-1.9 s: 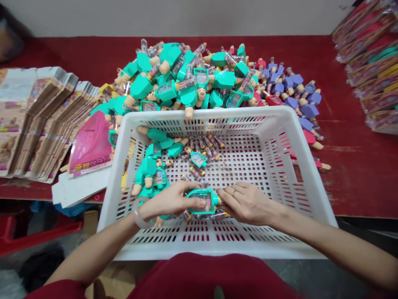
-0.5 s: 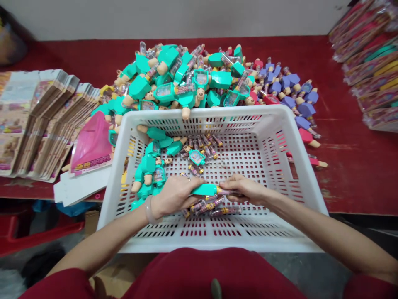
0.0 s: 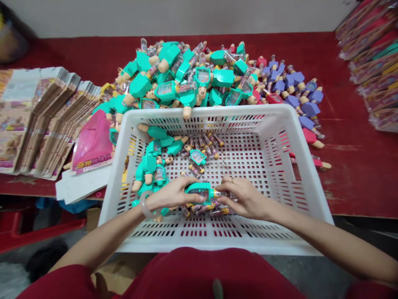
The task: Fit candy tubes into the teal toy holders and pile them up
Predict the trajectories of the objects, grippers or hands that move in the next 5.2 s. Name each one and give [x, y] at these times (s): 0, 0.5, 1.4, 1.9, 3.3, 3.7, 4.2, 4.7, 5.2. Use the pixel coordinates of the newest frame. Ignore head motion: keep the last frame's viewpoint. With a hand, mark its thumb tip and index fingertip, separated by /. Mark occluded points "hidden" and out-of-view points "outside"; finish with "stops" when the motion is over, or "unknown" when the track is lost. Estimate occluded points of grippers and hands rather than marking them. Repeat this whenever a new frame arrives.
teal toy holder with clear window: [198, 194] [201, 197] [202, 187] [214, 181] [200, 165] [206, 177] [199, 163] [196, 162] [193, 162]
clear candy tube with yellow cap: [225, 194] [224, 193] [217, 180] [232, 172] [219, 161] [223, 177] [220, 162] stops
left hand: [206, 200]/[205, 192] [207, 205]/[205, 201] [207, 194]/[200, 191] [220, 197]/[203, 199] [207, 170]/[200, 172] [199, 179]/[199, 173] [198, 168]/[195, 160] [201, 171]/[197, 164] [200, 167]/[195, 168]
right hand: [220, 198]/[217, 192] [225, 187]/[227, 191] [214, 183]/[213, 177] [237, 173]/[230, 165] [217, 160]/[217, 161] [215, 188]/[221, 187] [210, 163]/[215, 170] [214, 168]/[212, 161] [212, 168]/[210, 161]

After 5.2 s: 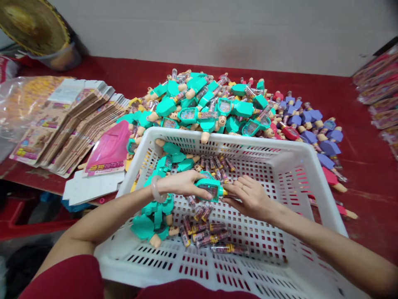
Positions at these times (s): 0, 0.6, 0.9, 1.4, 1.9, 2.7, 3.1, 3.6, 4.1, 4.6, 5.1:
teal toy holder with clear window: [207, 189] [209, 187] [211, 194] [208, 182] [204, 179] [206, 182] [204, 176] [209, 188] [205, 186] [207, 192] [208, 191]
clear candy tube with yellow cap: [233, 194] [233, 189] [233, 197] [232, 187] [230, 182] [234, 185] [233, 179] [231, 197] [232, 191] [234, 200] [233, 199]
left hand: [214, 198]/[207, 194] [218, 194]/[209, 193] [211, 200]/[208, 189] [209, 195]/[206, 184] [210, 185]/[203, 184] [210, 193]/[206, 181] [211, 183]/[205, 175] [209, 195]/[210, 182] [213, 193]/[210, 188] [214, 201]/[209, 191] [214, 202]/[209, 189]
right hand: [225, 198]/[223, 190] [229, 192]/[225, 185] [226, 196]/[227, 205] [229, 192]/[226, 190] [236, 186]/[232, 177] [236, 193]/[236, 188] [235, 183]/[232, 172] [229, 198]/[237, 208] [233, 195]/[227, 185] [232, 205]/[228, 194] [231, 194]/[234, 204]

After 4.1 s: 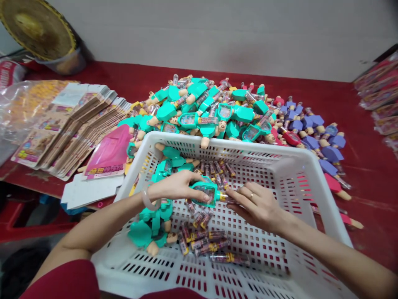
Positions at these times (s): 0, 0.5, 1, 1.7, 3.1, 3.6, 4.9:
teal toy holder with clear window: [204, 194] [206, 199] [207, 198] [208, 196] [210, 201] [210, 202] [216, 205]
clear candy tube with yellow cap: [232, 199] [234, 209] [232, 207] [234, 198] [236, 206] [235, 204] [239, 216]
left hand: [212, 201]/[209, 195] [213, 210]/[209, 198] [213, 210]/[209, 196] [210, 204]/[205, 205] [212, 212]/[206, 205] [213, 214]/[203, 204] [205, 199]/[212, 194]
right hand: [233, 203]/[226, 193] [232, 214]/[227, 202] [230, 203]/[234, 212] [230, 204]/[225, 191] [228, 205]/[226, 211] [228, 199]/[238, 212] [226, 222]/[240, 224]

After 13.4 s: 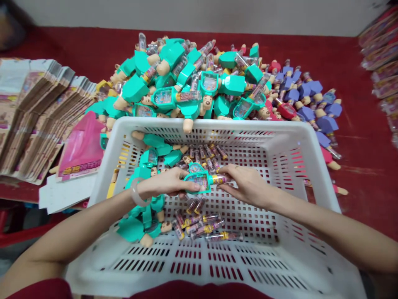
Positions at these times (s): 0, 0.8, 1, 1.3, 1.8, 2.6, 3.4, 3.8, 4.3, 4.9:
teal toy holder with clear window: [197, 183] [196, 185] [196, 185] [196, 186] [196, 188] [191, 175] [188, 180] [188, 181] [189, 181] [191, 183]
clear candy tube with yellow cap: [223, 179] [224, 184] [225, 183] [225, 183] [224, 187] [223, 170] [220, 178] [219, 178] [219, 178] [220, 181]
left hand: [203, 188]/[188, 193] [202, 191]/[188, 195] [201, 191]/[192, 195] [202, 192]/[191, 195] [202, 195]/[190, 196] [195, 179]/[179, 187] [193, 186]/[180, 190] [194, 186]/[184, 190] [194, 187]/[183, 190] [197, 187]/[187, 190]
right hand: [220, 186]/[218, 174] [221, 191]/[218, 182] [221, 191]/[217, 182] [219, 191]/[218, 186] [218, 185]/[222, 196] [230, 175]/[224, 161] [223, 185]/[233, 186] [222, 178]/[235, 188] [221, 175]/[236, 189] [221, 173]/[226, 187]

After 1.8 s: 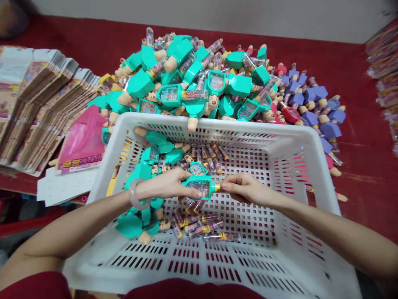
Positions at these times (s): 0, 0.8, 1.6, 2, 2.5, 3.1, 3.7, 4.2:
teal toy holder with clear window: [198, 188] [194, 174] [191, 179] [191, 180] [192, 180] [194, 182] [194, 188] [195, 193]
clear candy tube with yellow cap: [227, 188] [226, 171] [222, 179] [222, 179] [222, 179] [223, 182] [223, 188] [222, 193]
left hand: [205, 195]/[192, 196] [199, 179]/[182, 186] [196, 185]/[182, 189] [197, 186]/[186, 189] [197, 186]/[185, 189] [200, 187]/[189, 189] [200, 180]/[184, 187] [201, 182]/[180, 188]
right hand: [221, 186]/[224, 197] [233, 177]/[228, 162] [226, 186]/[235, 187] [225, 179]/[237, 189] [225, 176]/[239, 190] [224, 173]/[228, 189] [218, 191]/[220, 193] [217, 196]/[227, 201]

